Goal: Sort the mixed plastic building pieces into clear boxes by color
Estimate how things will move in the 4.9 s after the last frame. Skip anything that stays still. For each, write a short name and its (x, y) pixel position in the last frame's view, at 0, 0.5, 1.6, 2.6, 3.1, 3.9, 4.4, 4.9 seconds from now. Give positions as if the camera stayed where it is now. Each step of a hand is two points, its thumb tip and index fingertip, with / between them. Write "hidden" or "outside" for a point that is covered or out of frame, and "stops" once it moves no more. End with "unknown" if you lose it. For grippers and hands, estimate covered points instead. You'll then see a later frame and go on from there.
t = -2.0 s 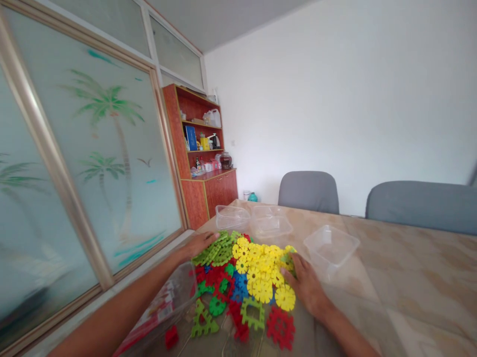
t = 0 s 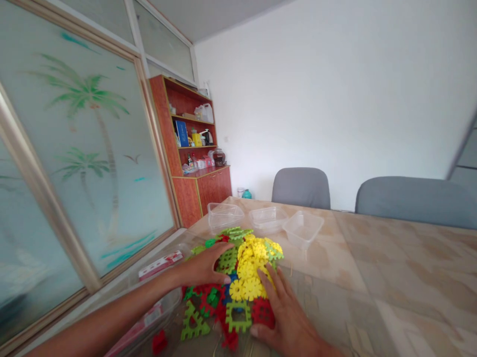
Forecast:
pile of colorful plastic building pieces: (235, 283) (236, 280) (239, 287) (239, 287) (249, 290) (263, 314) (252, 309) (257, 294)
clear lid with red and white label: (160, 265) hidden (198, 256) (188, 244) (177, 251) stops
left hand: (232, 285)/(237, 246) (197, 292)/(221, 253) (193, 280)/(207, 249) (203, 253)/(204, 235) outside/(264, 280) outside/(230, 341) outside (191, 318)/(212, 266)
right hand: (256, 331)/(259, 273) (271, 257)/(273, 242) (274, 256)/(269, 252) (273, 249)/(268, 247) (271, 271)/(267, 263) (303, 286)/(290, 272) (286, 340)/(269, 314) outside/(232, 310)

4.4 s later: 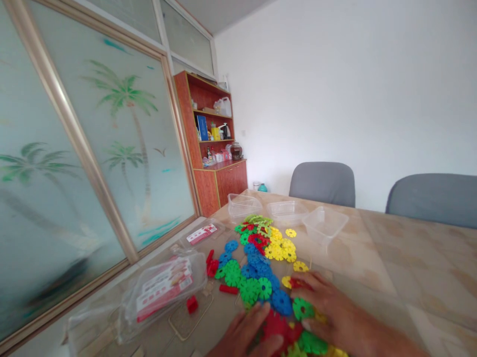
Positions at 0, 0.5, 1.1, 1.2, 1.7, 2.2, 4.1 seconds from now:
pile of colorful plastic building pieces: (270, 293) (275, 280) (288, 287) (286, 284) (286, 288) (299, 294) (316, 322)
left hand: outside/(274, 334) (216, 291)/(233, 250) (267, 240)/(267, 236) (262, 229)/(262, 224) (276, 254)/(272, 238) (276, 230)/(277, 235) outside/(222, 312)
right hand: (304, 324)/(288, 298) (268, 337)/(252, 290) (304, 260)/(298, 256) (292, 250)/(290, 240) (295, 267)/(282, 251) (333, 259)/(342, 273) outside/(268, 313)

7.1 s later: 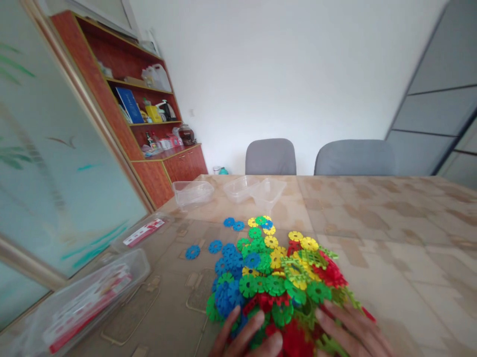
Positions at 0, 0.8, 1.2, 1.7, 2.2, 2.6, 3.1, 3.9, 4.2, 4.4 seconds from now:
pile of colorful plastic building pieces: hidden (276, 282) (269, 275) (264, 267) (264, 270) (264, 265) (264, 268) (271, 275) (269, 277) (265, 280)
clear plastic box: (267, 192) (267, 192) (267, 192) (267, 192) (267, 192) (267, 192) (267, 192) (280, 196) stops

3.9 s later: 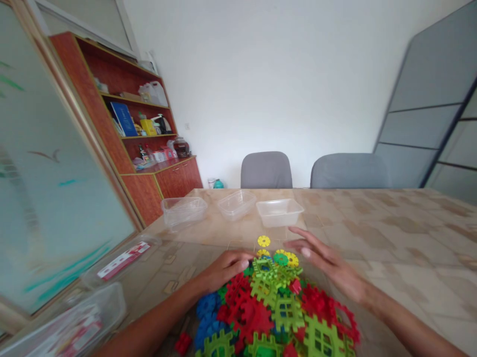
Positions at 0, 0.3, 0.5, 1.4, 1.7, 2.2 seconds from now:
pile of colorful plastic building pieces: (272, 309) (269, 312) (266, 318) (265, 313) (259, 306) (259, 306)
left hand: (248, 260)/(259, 257) (260, 248)/(265, 239) (266, 249)/(274, 249) (215, 281)/(222, 265) (212, 284)/(210, 256) (199, 251)/(194, 243)

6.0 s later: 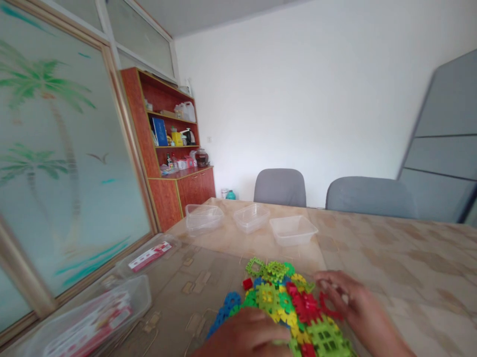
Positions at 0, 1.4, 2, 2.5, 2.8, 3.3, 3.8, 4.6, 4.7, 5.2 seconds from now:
clear plastic box: (293, 231) (347, 246) (353, 246) (357, 247) stops
clear plastic box: (252, 217) (256, 217) (262, 203) (295, 244) (296, 243) stops
clear plastic box: hidden hidden (258, 220) (258, 220) (257, 219) (291, 222) stops
clear plastic box: (205, 217) (205, 217) (205, 217) (205, 217) (205, 217) (205, 217) (203, 214) (248, 235) (253, 236) (251, 238)
right hand: (322, 282)/(313, 284) (373, 257)/(370, 259) (384, 258)/(378, 256) (314, 251)/(309, 253) (319, 254)/(314, 257) (316, 259)/(308, 260) (307, 253)/(301, 248) (284, 248)/(274, 242) (279, 251)/(270, 245) (273, 248)/(266, 248)

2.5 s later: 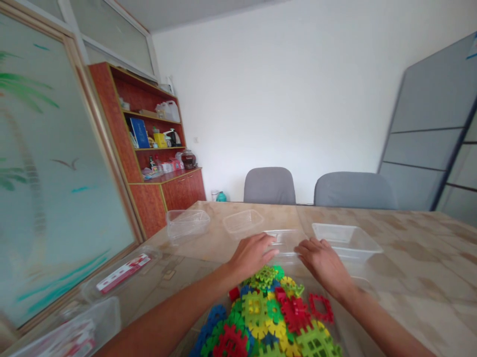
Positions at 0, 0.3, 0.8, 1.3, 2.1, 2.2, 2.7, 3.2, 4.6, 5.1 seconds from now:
clear plastic box: (346, 244) (346, 244) (346, 244) (346, 244) (346, 244) (346, 244) (346, 244) (346, 244) (336, 239) (336, 245)
clear plastic box: (243, 223) (244, 222) (279, 222) stops
clear plastic box: (188, 223) (188, 223) (188, 223) (185, 220) (235, 240) (241, 240) stops
clear plastic box: hidden hidden hidden hidden (185, 231) (185, 231) (192, 227) (242, 220) stops
left hand: (270, 248)/(271, 241) (236, 223)/(232, 216) (265, 220)/(263, 215) (213, 220)/(213, 214) (237, 251)/(236, 253) (240, 258)/(240, 255) (199, 230)/(198, 224) (247, 220)/(246, 216) (239, 215)/(238, 213) (237, 217)/(236, 215)
right hand: (302, 252)/(297, 254) (308, 253)/(303, 257) (306, 259)/(297, 261) (295, 255)/(289, 249) (272, 251)/(262, 245) (267, 254)/(257, 249) (261, 251)/(254, 253) (297, 264)/(284, 263) (347, 254)/(337, 242) (346, 254)/(332, 252)

